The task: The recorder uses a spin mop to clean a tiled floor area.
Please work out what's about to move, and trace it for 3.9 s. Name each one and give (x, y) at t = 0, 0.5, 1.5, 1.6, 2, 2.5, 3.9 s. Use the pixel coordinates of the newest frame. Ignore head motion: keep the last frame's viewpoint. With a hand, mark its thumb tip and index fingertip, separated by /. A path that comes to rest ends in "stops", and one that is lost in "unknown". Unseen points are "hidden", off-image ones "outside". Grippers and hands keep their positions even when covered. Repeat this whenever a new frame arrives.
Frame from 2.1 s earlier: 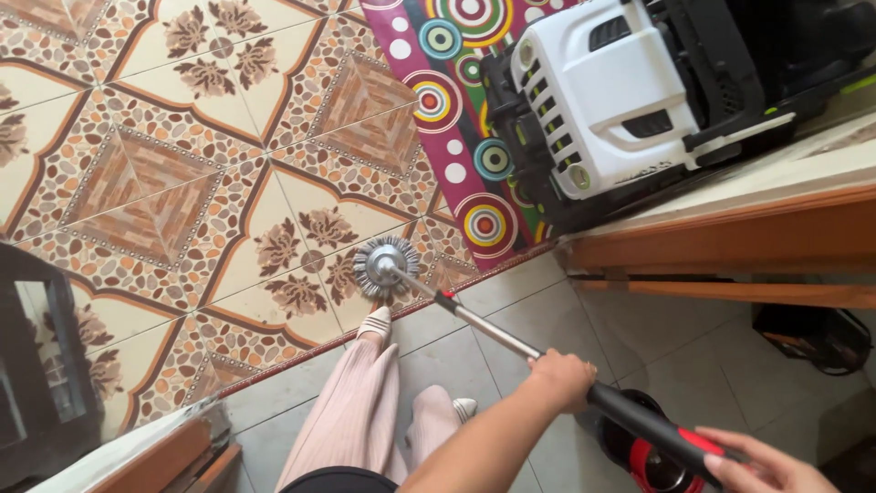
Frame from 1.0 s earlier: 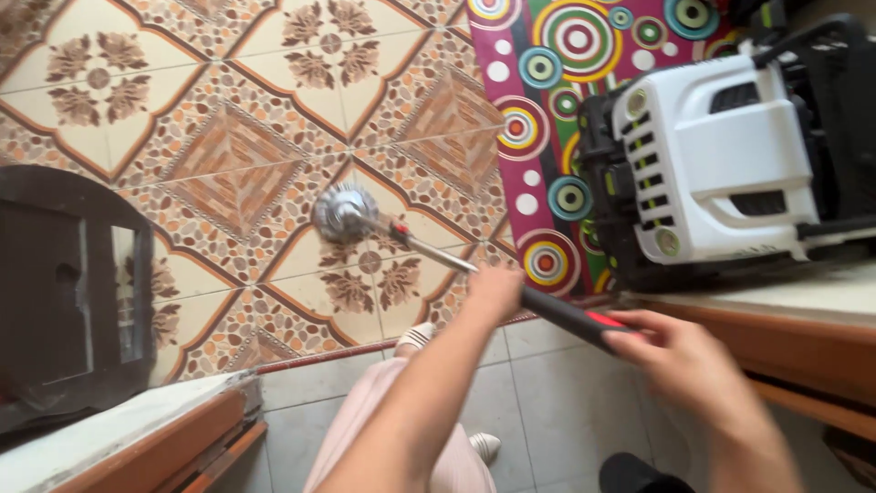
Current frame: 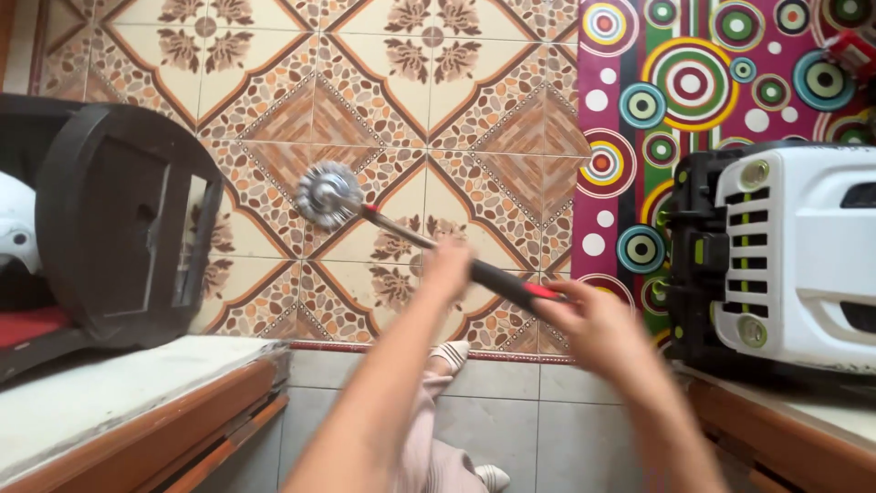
spin mop with black and red handle: (422, 242) (405, 238) (483, 327) (448, 304) (285, 242) (430, 298) (312, 312)
left hand: (462, 275)/(469, 266) (456, 276)/(457, 262) (551, 346)/(558, 326) (520, 321)/(524, 294) (352, 261)/(356, 252) (489, 331)/(497, 313) (381, 318)/(383, 307)
right hand: (540, 305)/(549, 287) (533, 308)/(542, 296) (705, 404)/(700, 386) (647, 364)/(645, 344) (364, 267)/(384, 251) (603, 357)/(604, 350) (405, 346)/(427, 322)

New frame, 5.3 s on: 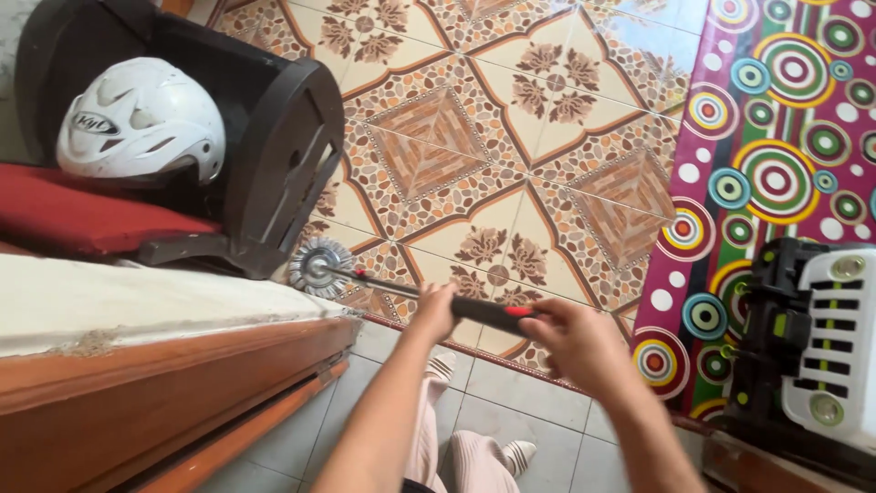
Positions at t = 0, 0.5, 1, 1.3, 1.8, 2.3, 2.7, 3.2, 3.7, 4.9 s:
spin mop with black and red handle: (411, 292) (547, 323) (599, 301) (486, 254) (517, 267) (655, 359) (576, 261) (514, 163) (651, 324) (515, 214)
left hand: (461, 316)/(461, 303) (586, 364)/(596, 347) (651, 340)/(665, 317) (511, 285)/(520, 280) (545, 304)/(551, 290) (699, 410)/(715, 400) (600, 305)/(612, 296) (475, 211)/(473, 175) (660, 354)/(680, 340) (520, 245)/(535, 236)
right hand: (525, 325)/(529, 313) (723, 394)/(732, 388) (806, 360)/(796, 354) (594, 315)/(598, 313) (647, 349)/(656, 342) outside (720, 328)/(714, 336) (561, 203)/(563, 194) (794, 423)/(800, 390) (585, 266)/(597, 254)

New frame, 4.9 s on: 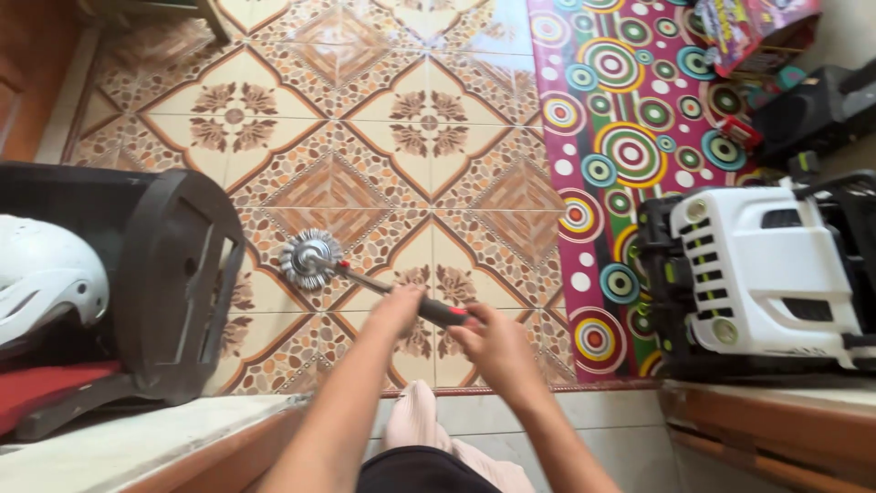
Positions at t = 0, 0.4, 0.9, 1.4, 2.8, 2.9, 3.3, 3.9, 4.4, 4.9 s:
spin mop with black and red handle: (386, 289) (330, 259) (362, 340) (613, 347) (595, 383) (640, 395) (771, 423) (624, 370) (410, 347) (529, 359)
left hand: (411, 310)/(423, 296) (379, 290)/(374, 273) (415, 341)/(411, 325) (676, 356)/(676, 338) (644, 391)/(642, 370) (692, 406)/(683, 383) (860, 451)/(836, 427) (676, 363)/(659, 349) (452, 334)/(446, 323) (569, 361)/(565, 342)
right hand: (453, 331)/(466, 311) (386, 283)/(392, 262) (447, 312)/(448, 300) (825, 340)/(849, 317) (830, 382)/(824, 405) outside outside (797, 310)/(804, 337) (468, 276)/(474, 282) (684, 327)/(685, 334)

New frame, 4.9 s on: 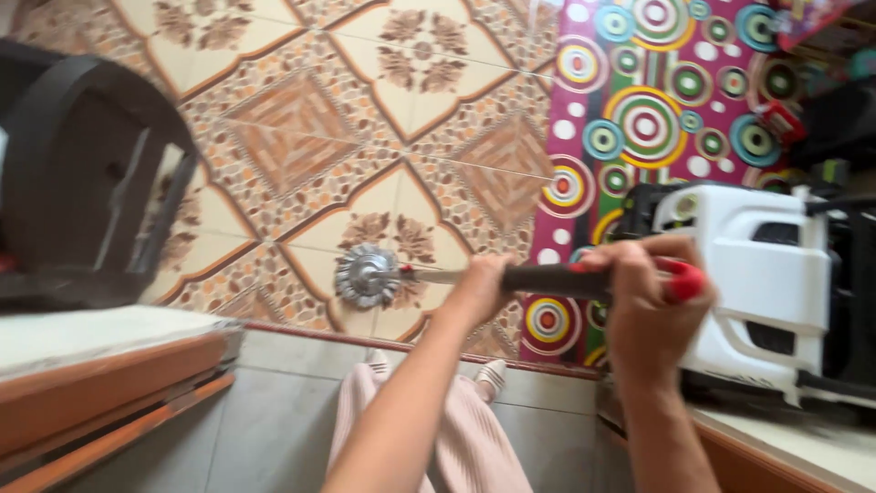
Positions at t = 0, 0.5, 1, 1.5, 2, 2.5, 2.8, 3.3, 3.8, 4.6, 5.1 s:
spin mop with black and red handle: (465, 277) (627, 330) (555, 297) (510, 234) (480, 220) (425, 255) (323, 325) (278, 389) (424, 232) (329, 379) (295, 419)
left hand: (513, 292)/(512, 271) (637, 374)/(650, 361) (532, 322)/(556, 310) (488, 267)/(498, 282) (491, 276)/(477, 284) (402, 363)/(394, 335) (252, 467)/(268, 417) outside (414, 319)/(401, 290) outside/(265, 454) outside
right hand: (631, 246)/(630, 253) (848, 448)/(821, 431) (550, 403)/(581, 387) (500, 335)/(496, 260) (490, 269)/(464, 239) (410, 323)/(401, 287) (301, 389)/(291, 352) (246, 465)/(223, 450) (412, 279)/(403, 266) (294, 449)/(286, 414) (256, 488)/(243, 466)

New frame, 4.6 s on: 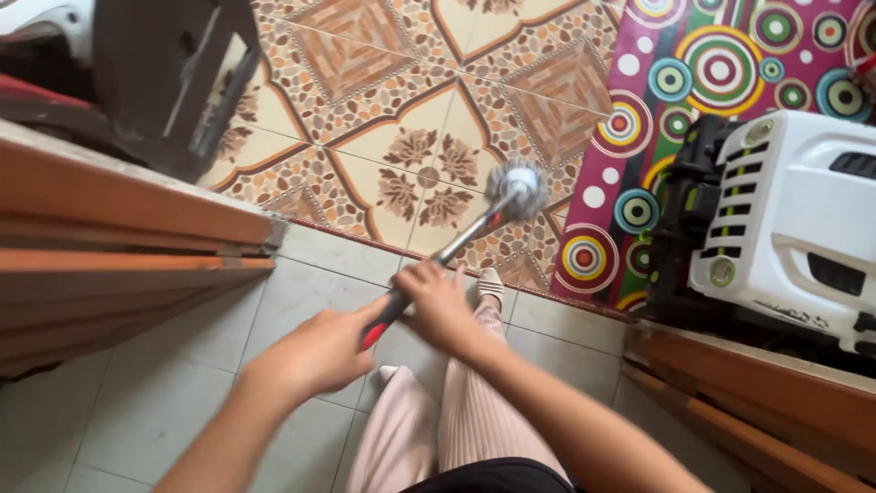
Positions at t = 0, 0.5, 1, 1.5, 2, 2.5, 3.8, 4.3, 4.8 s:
spin mop with black and red handle: (445, 255) (416, 277) (521, 166) (515, 197) (389, 287) (496, 167) (365, 221) (422, 126) (476, 19)
left hand: (356, 356)/(387, 300) (318, 382)/(349, 324) (461, 214)/(470, 194) (454, 267)/(473, 232) (278, 408)/(313, 339) (473, 264)/(465, 222) (329, 316)/(328, 270) (421, 207)/(406, 177) (485, 78)/(470, 55)
right hand: (397, 319)/(396, 285) (369, 335)/(363, 310) (482, 212)/(476, 185) (480, 239)/(486, 225) (355, 337)/(354, 322) (487, 217)/(472, 194) (357, 298)/(345, 271) (429, 196)/(407, 170) (487, 68)/(466, 49)

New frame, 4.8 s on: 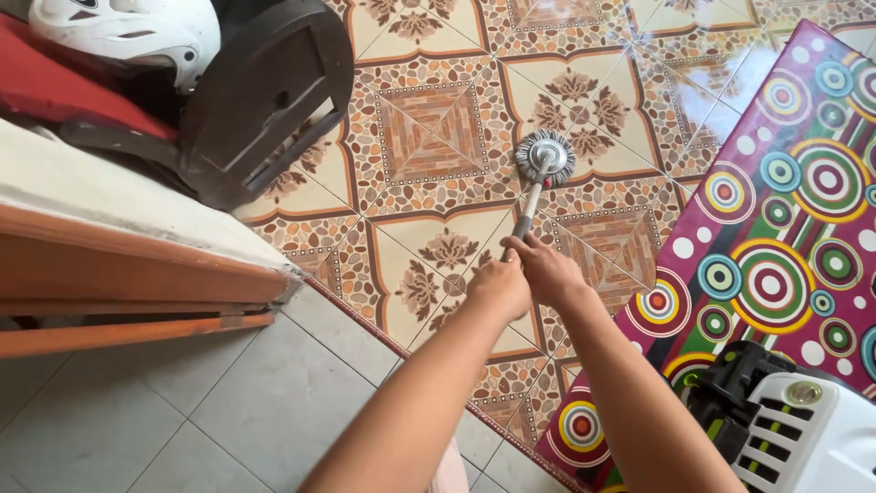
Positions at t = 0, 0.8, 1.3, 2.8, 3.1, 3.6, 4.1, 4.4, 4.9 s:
spin mop with black and red handle: (524, 222) (283, 342) (321, 281) (296, 375) (288, 369) (355, 288) (400, 271) (397, 275) (374, 314)
left hand: (510, 288)/(505, 251) (187, 468)/(211, 392) (283, 392)/(275, 327) (329, 480)/(296, 443) (328, 463)/(294, 436) (422, 330)/(403, 327) (325, 292)/(328, 290) (316, 302)/(314, 294) (342, 331)/(347, 314)
right hand: (517, 272)/(503, 242) (253, 419)/(253, 387) (318, 358)/(303, 314) (331, 440)/(299, 426) (317, 436)/(294, 437) (391, 308)/(398, 305) (501, 325)/(469, 286) (503, 328)/(459, 287) (471, 387)/(437, 325)

